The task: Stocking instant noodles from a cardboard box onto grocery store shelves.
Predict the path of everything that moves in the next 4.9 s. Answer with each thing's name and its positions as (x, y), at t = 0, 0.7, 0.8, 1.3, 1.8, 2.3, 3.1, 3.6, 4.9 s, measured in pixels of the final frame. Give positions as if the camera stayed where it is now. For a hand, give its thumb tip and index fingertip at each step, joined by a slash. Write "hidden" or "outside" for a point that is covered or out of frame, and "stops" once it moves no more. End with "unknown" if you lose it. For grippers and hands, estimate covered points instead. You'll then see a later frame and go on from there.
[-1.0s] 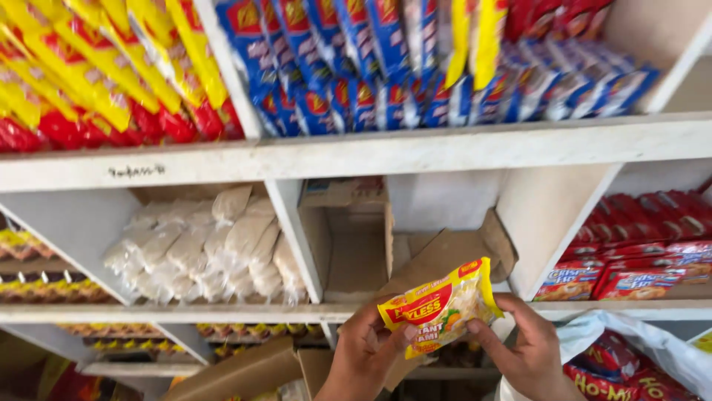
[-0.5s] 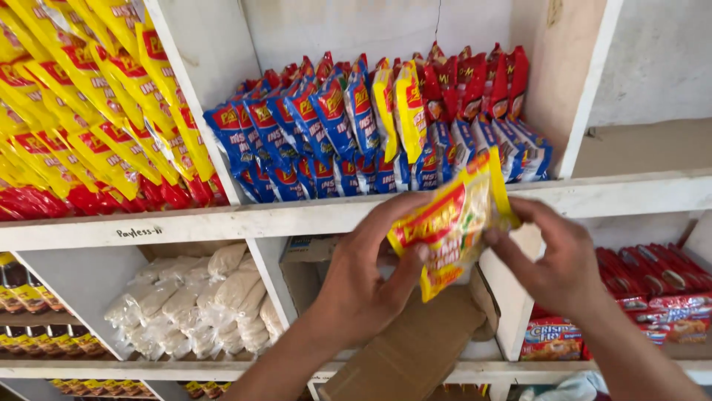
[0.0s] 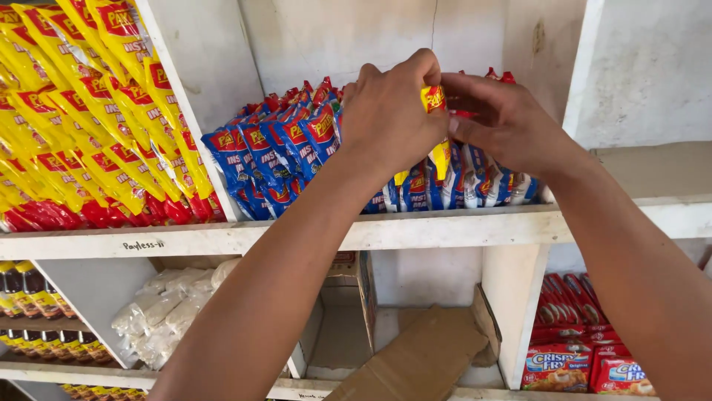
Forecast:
yellow Payless instant noodle packet: (437, 130) (426, 136) (425, 138) (406, 158) hidden hidden hidden hidden hidden
left hand: (437, 125)/(430, 90) (422, 129)/(421, 89) (425, 124)/(420, 92) (272, 234)/(274, 193) outside outside outside outside outside
right hand: (448, 133)/(434, 85) (428, 149)/(414, 100) (433, 152)/(415, 98) (496, 302)/(495, 276) outside outside outside outside outside

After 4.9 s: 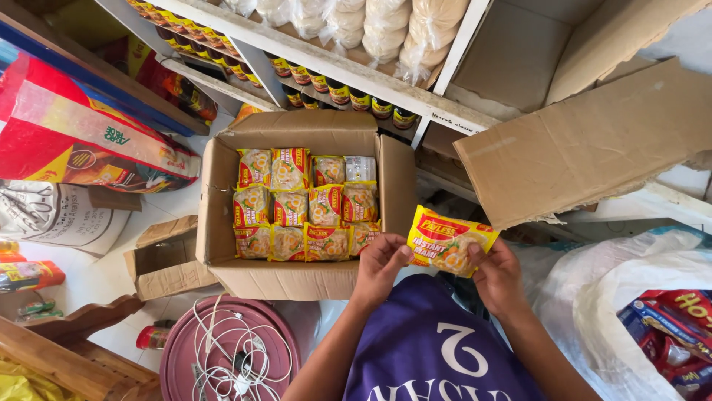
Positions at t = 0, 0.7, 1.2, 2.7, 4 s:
yellow Payless instant noodle packet: (449, 243) (454, 249) (448, 254) (498, 196) hidden
left hand: (410, 247)/(409, 243) (415, 250)/(409, 251) (413, 238)/(411, 232) (466, 224)/(456, 187) outside
right hand: (471, 246)/(473, 236) (473, 250)/(478, 237) (486, 248)/(474, 242) (476, 255)/(476, 241) outside

